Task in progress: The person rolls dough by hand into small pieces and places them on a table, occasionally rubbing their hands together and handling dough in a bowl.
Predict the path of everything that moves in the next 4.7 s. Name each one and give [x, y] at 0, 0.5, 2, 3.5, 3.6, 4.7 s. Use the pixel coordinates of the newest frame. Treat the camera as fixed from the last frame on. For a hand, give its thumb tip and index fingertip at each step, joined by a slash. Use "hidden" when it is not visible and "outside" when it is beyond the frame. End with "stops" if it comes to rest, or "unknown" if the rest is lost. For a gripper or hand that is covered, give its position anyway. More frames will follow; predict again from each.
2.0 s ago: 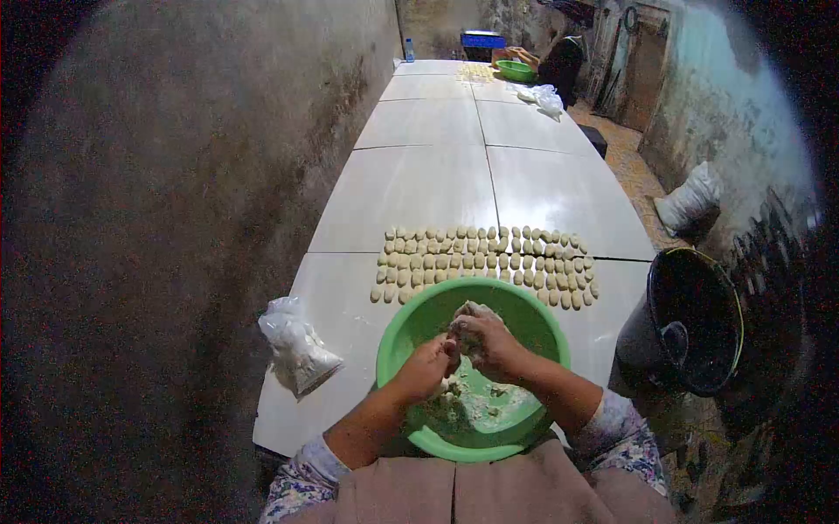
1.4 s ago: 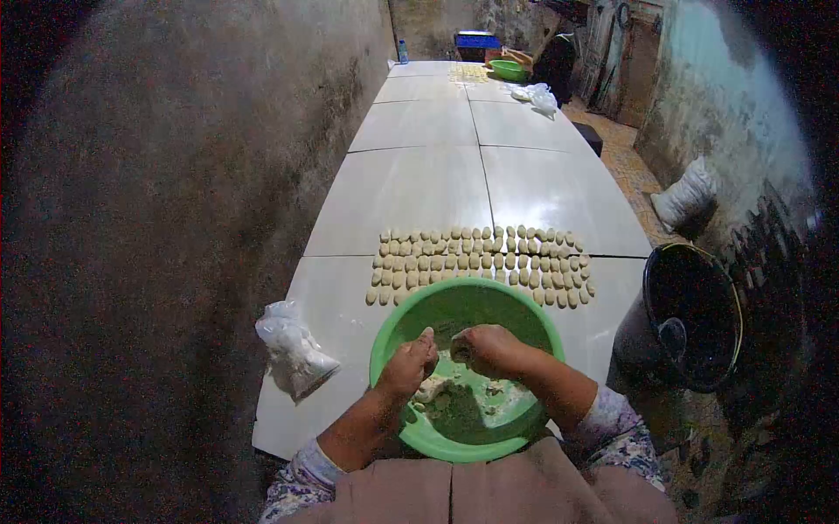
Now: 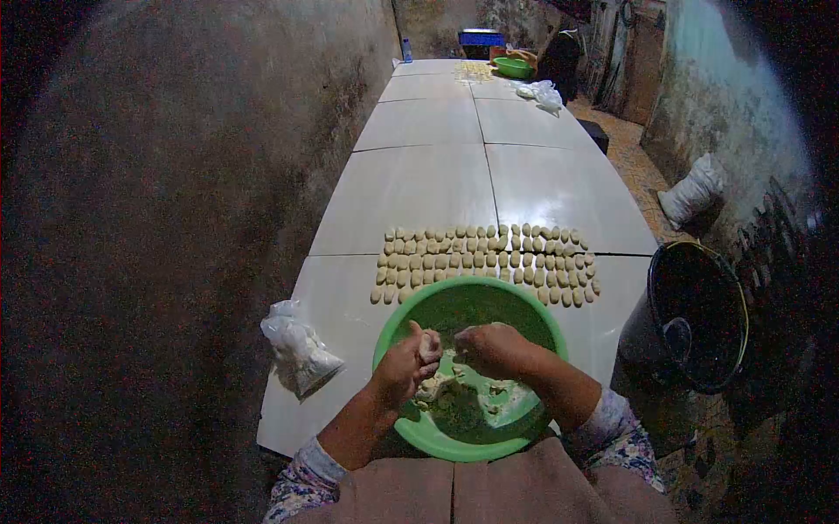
small oval dough piece: [427, 346] [442, 355] [426, 351] hidden hidden hidden
left hand: [412, 317]/[444, 336] [428, 324]/[460, 333] [421, 317]/[431, 345] [409, 324]/[455, 279] [418, 328]/[457, 283] [405, 315]/[462, 294]
right hand: [462, 356]/[466, 343] [452, 346]/[447, 343] [458, 376]/[463, 368] [473, 394]/[446, 296] [483, 363]/[458, 279] [439, 321]/[456, 280]

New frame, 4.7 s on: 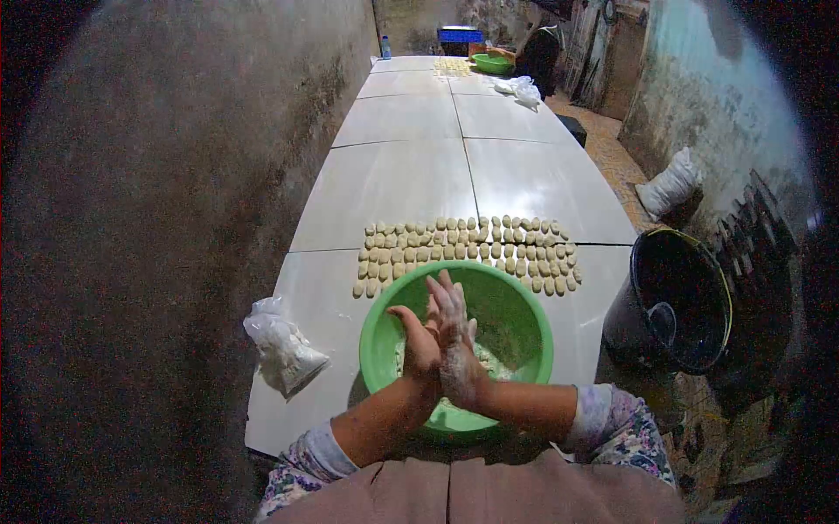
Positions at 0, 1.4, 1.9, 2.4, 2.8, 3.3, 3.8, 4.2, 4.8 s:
small oval dough piece: hidden [459, 342] [462, 336] [460, 338] [462, 338] [462, 339] [468, 333] [427, 314] [347, 230]
left hand: [391, 306]/[447, 284] [450, 337]/[466, 344] [463, 345]/[469, 352] [463, 350]/[473, 356] [458, 347]/[470, 358] [467, 351]/[473, 360] [464, 350]/[476, 350] [422, 318]/[433, 314] [348, 224]/[347, 229]
right hand: [427, 310]/[442, 270] [470, 339]/[459, 320] [458, 335]/[464, 339] [462, 335]/[461, 360] [461, 331]/[462, 358] [462, 340]/[455, 357] [466, 321]/[464, 356] [469, 317]/[473, 342] [463, 379]/[471, 368]

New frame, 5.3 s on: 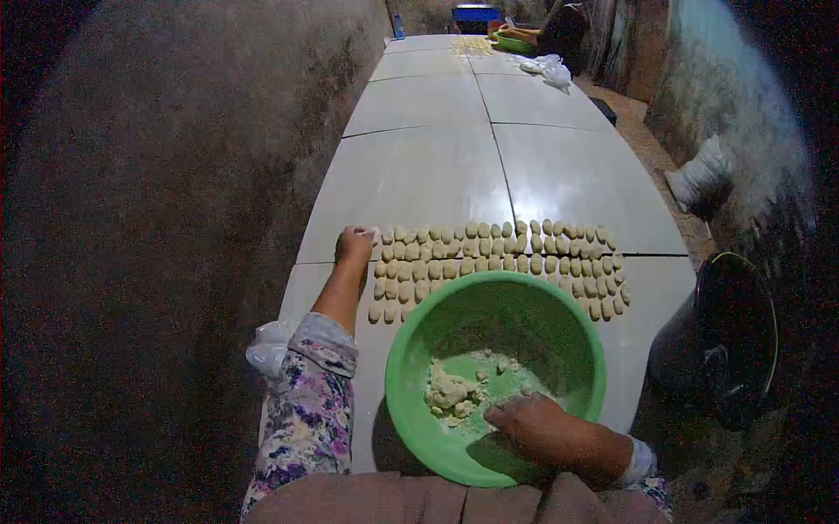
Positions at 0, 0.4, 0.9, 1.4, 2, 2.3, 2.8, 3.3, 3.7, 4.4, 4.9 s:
crumbly lump of dough: [451, 392] [453, 385] [469, 377] [459, 360] [473, 367] [476, 376] [472, 375] [460, 394] [460, 386] [494, 450] [494, 450]
left hand: [371, 227]/[360, 226] [447, 291]/[443, 279] [463, 354]/[468, 341] [468, 378]/[469, 362] [466, 382]/[466, 376] [470, 387]/[474, 385] [460, 377]/[473, 378] [480, 413]/[473, 388] [464, 399]/[460, 374] [472, 398]/[466, 402] [472, 424]/[477, 397]
right hand: [497, 436]/[500, 419] [487, 395]/[480, 383] [467, 397]/[473, 380] [474, 378]/[473, 366] [489, 371]/[494, 357] [500, 378]/[501, 364] [499, 374]/[503, 366] [487, 409]/[479, 399] [514, 389]/[502, 380] [495, 384]/[485, 372] [489, 380]/[495, 370]

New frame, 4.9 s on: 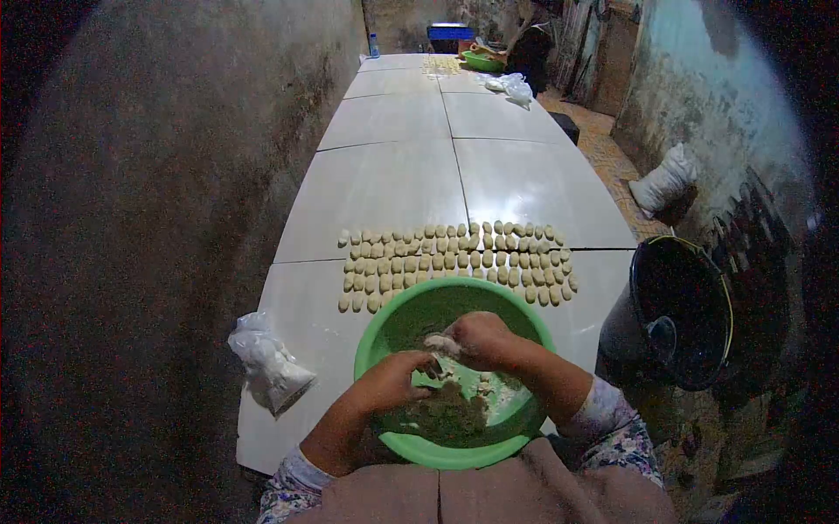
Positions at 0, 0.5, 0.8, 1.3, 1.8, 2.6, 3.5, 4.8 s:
small oval dough piece: [442, 345] [434, 339] [429, 341] [426, 346] [425, 347] [442, 335] [413, 362] hidden
left hand: [431, 390]/[435, 365] [438, 372]/[422, 330] [436, 372]/[426, 331] [427, 362]/[436, 344] [416, 344]/[423, 361] [433, 380]/[436, 367] [393, 322]/[433, 336] [383, 398]/[409, 293]
right hand: [443, 346]/[449, 341] [435, 334]/[433, 330] [432, 338]/[431, 332] [430, 351]/[430, 338] [428, 354]/[416, 337] [436, 329]/[444, 327] [419, 377]/[415, 366] [409, 393]/[413, 314]

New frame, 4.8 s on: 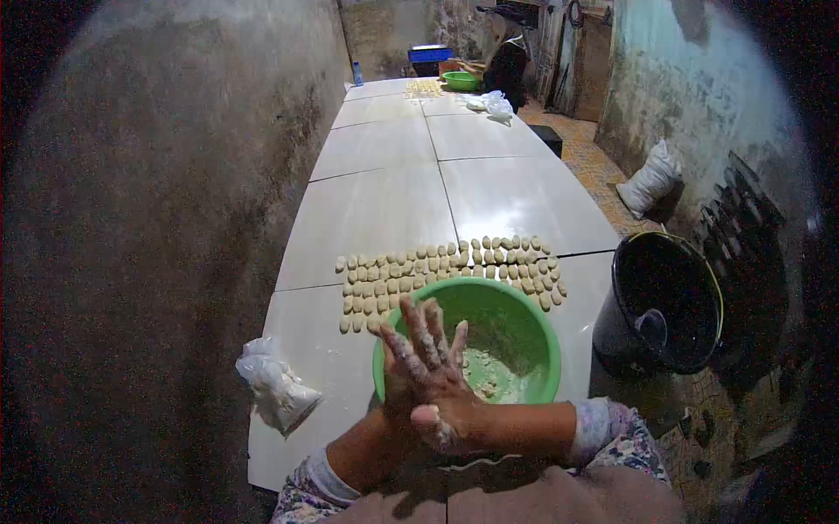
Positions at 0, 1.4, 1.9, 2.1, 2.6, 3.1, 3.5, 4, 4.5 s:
left hand: [383, 393]/[400, 303] [387, 345]/[429, 302] [386, 330]/[439, 297] [394, 334]/[439, 307] [414, 325]/[466, 323] [424, 331]/[449, 327] [451, 338]/[471, 344] [465, 350]/[478, 358] [462, 364]/[472, 361]
right hand: [405, 390]/[406, 321] [425, 354]/[431, 287] [433, 330]/[428, 330] [446, 323]/[433, 295] [468, 318]/[457, 286] [467, 350]/[456, 336] [472, 343]/[467, 327] [465, 339]/[467, 339] [468, 349]/[468, 344]

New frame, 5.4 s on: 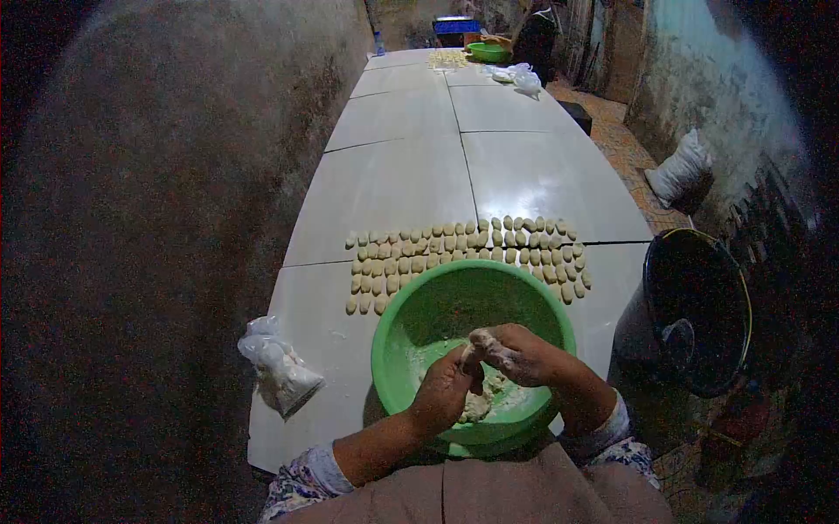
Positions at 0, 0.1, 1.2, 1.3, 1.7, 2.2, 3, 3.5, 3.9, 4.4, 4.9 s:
small oval dough piece: [475, 343] [474, 348] [471, 347] [470, 344] [471, 343] [470, 343] [345, 254] [345, 249] [336, 258] stops
crumbly lump of dough: [475, 407] [475, 407] [475, 407] [475, 407] [475, 407] [475, 407] [475, 407] [475, 407] [447, 378] [449, 365] [444, 361]
left hand: [477, 355]/[486, 361] [472, 349]/[485, 358] [473, 355]/[484, 360] [473, 356]/[484, 364] [469, 350]/[481, 363] [470, 352]/[476, 348] [345, 249]/[342, 250] [357, 243]/[346, 239] [441, 314]/[435, 310] [433, 349]/[433, 336] [428, 361]/[437, 356]
right hand: [475, 338]/[476, 356] [481, 325]/[476, 344] [470, 343]/[477, 355] [470, 346]/[475, 355] [473, 331]/[473, 353] [472, 342]/[474, 341] [469, 359]/[474, 348] [496, 335]/[497, 320] [451, 372]/[442, 360] [454, 374]/[450, 367] [429, 356]/[428, 344]

